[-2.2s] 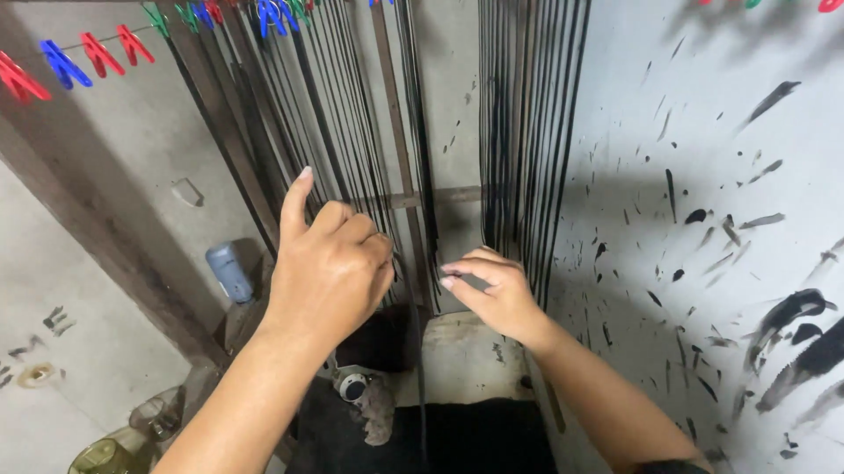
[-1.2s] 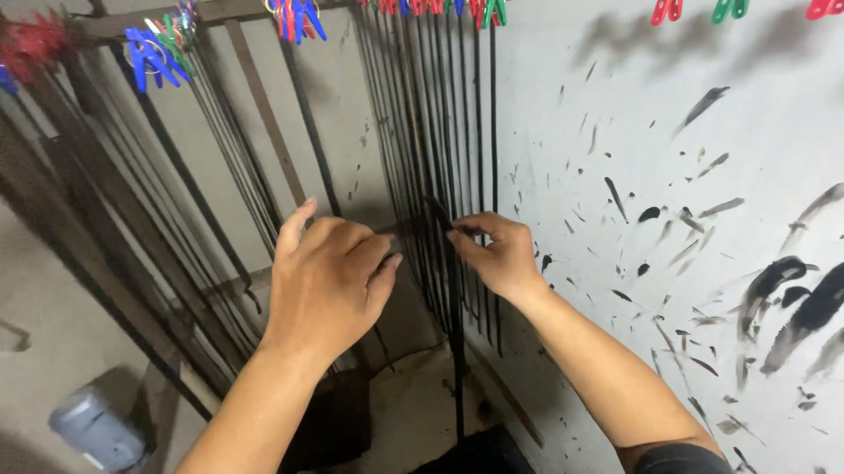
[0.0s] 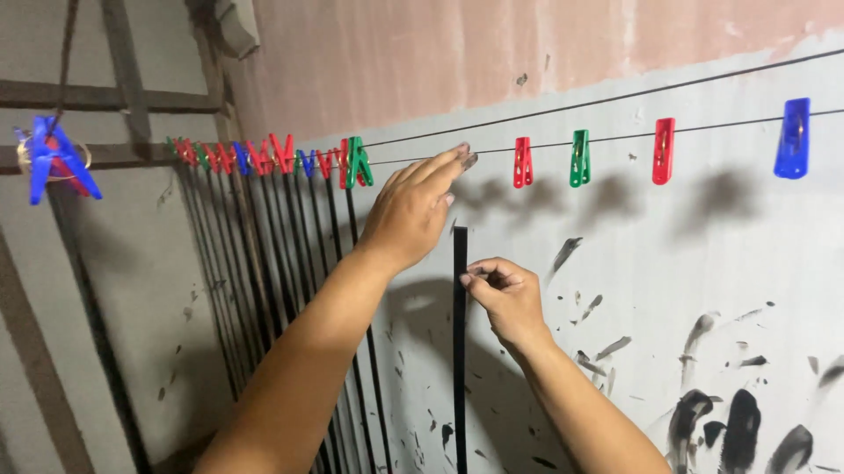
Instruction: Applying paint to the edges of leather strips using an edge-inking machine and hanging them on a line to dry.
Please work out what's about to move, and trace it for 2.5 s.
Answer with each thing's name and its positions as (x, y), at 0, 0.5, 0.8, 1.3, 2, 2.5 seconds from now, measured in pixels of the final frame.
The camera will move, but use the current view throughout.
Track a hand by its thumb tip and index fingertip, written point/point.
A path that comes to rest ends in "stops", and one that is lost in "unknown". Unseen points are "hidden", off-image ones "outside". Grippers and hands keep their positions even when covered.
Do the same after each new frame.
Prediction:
black leather strip: (460, 349) (489, 318) (498, 312) stops
red clothespin: (522, 162) (503, 153) (499, 132) (494, 146) (491, 151) (490, 152)
left hand: (448, 197)/(468, 163) (510, 177)/(509, 135) (504, 154)/(505, 125) (488, 128)/(502, 123) (486, 135)/(497, 132) (490, 134)/(498, 128)
right hand: (467, 278)/(467, 271) (503, 252)/(506, 245) (510, 241)/(512, 233) (507, 231)/(509, 224) (503, 225)/(506, 217) (504, 224)/(508, 214)

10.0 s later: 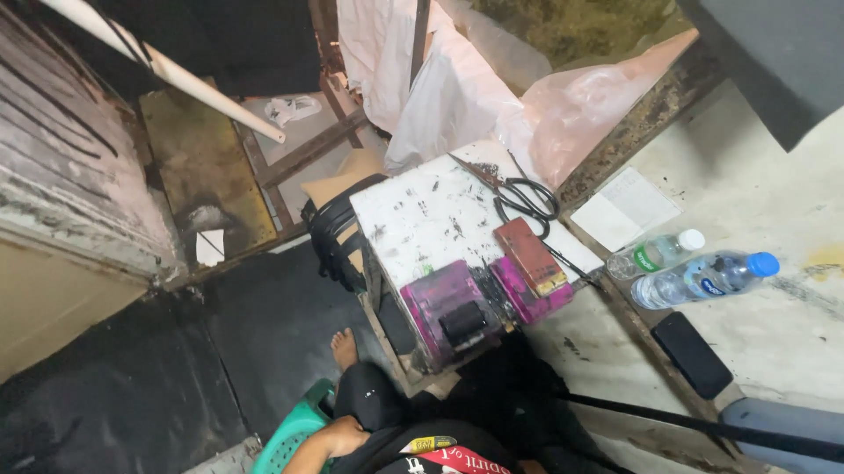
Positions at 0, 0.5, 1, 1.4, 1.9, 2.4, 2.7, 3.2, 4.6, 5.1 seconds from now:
black leather strip: hidden hidden hidden hidden hidden hidden (340, 211) (325, 271) (319, 313) (326, 316)
left hand: (375, 438)/(359, 448) (339, 348)/(315, 336) (339, 309)/(327, 297) (347, 253)/(346, 246) (336, 222)/(332, 215) (331, 225)/(331, 221) (329, 223)/(326, 218) (321, 243)/(319, 245) (318, 281)/(321, 265) (321, 286)/(324, 270)

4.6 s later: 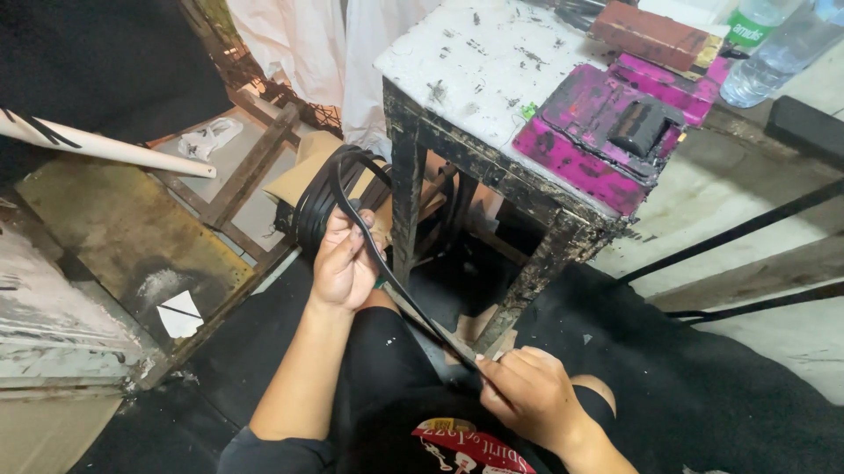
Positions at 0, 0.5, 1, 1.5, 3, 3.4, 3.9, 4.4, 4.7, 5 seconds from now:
black leather strip: (382, 267) (394, 265) (393, 249) (381, 266) (339, 208) (303, 289) (376, 252) (408, 265) (418, 257) (424, 261)
thin paint applicator stick: hidden hidden hidden hidden (758, 142) (742, 160) (688, 144) (677, 216) (480, 284) (464, 278)
left hand: (359, 231)/(354, 211) (368, 233)/(362, 212) (352, 213)/(363, 196) (348, 217)/(348, 196) (367, 249)/(372, 249) (357, 251)/(352, 239) (378, 265)/(358, 221) (404, 278)/(397, 228) (417, 282)/(414, 221) (418, 288)/(421, 228)
right hand: (483, 370)/(483, 365) (499, 379)/(496, 370) (509, 384)/(503, 377) (516, 377)/(509, 359) (795, 164)/(831, 171) (790, 176)/(790, 161) (728, 168)/(733, 150) (695, 222)/(718, 210) (519, 293)/(514, 291) (502, 284)/(498, 282)

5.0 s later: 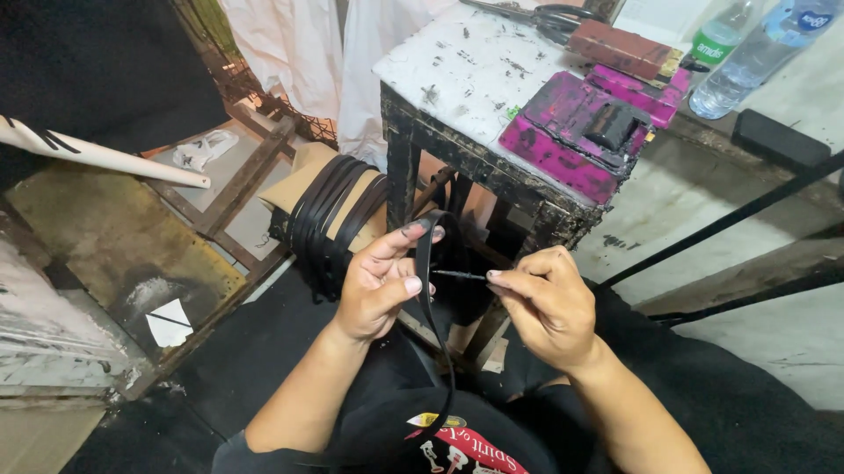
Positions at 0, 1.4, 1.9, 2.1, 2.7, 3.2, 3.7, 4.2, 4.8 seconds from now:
black leather strip: (423, 261) (426, 264) (403, 261) (412, 248) (413, 234) (390, 208) (376, 190) (396, 180) (383, 174)
thin paint applicator stick: (463, 275) (460, 289) (688, 146) (649, 126) (652, 135) (654, 142) stops
left hand: (418, 287)/(421, 230) (421, 290)/(424, 232) (400, 273)/(391, 223) (413, 257)/(392, 208) (412, 245)/(388, 196) (390, 222)/(360, 176) (319, 137)/(274, 104) (331, 116)/(291, 84) (299, 120)/(264, 86)
right hand: (499, 280)/(495, 278) (494, 290)/(487, 290) (702, 165)/(704, 157) (668, 139)/(663, 125) (692, 137)/(699, 108) (445, 310)/(442, 297) (508, 314)/(486, 291) (543, 304)/(516, 283) (547, 331)/(544, 307)

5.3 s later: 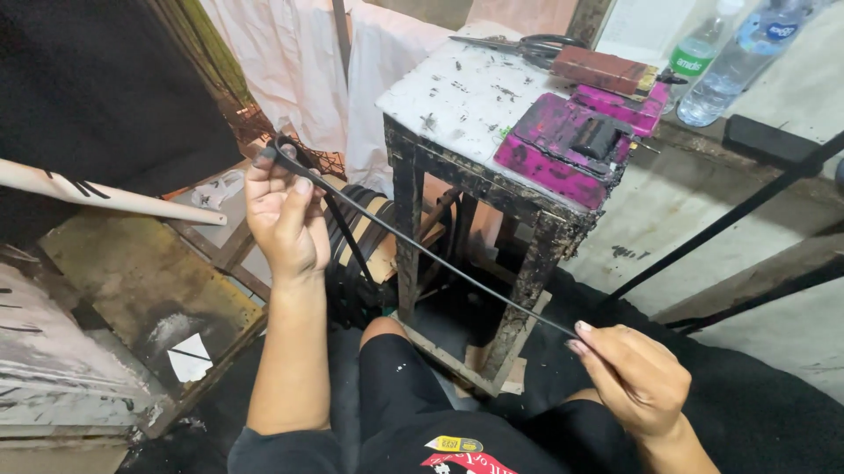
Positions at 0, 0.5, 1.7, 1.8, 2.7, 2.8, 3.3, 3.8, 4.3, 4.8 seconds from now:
black leather strip: (382, 226) (395, 233) (435, 227) (432, 226) (454, 232) (459, 232) (460, 236) (449, 187) (411, 49) (493, 44)
left hand: (304, 181)/(272, 156) (303, 188)/(271, 168) (323, 189)/(305, 180) (327, 190)/(307, 181) (343, 206)/(333, 198) (347, 210)/(342, 207) (351, 219)/(345, 215) (314, 182)/(304, 180) (318, 112)/(316, 105) (473, 44)/(474, 30)
right hand: (574, 348)/(582, 327) (588, 329)/(594, 312) (641, 305)/(640, 289) (642, 303)/(641, 287) (702, 289)/(696, 284) (717, 283)/(712, 280) (729, 271)/(720, 273) (720, 240)/(749, 186) outside (617, 7)/outside

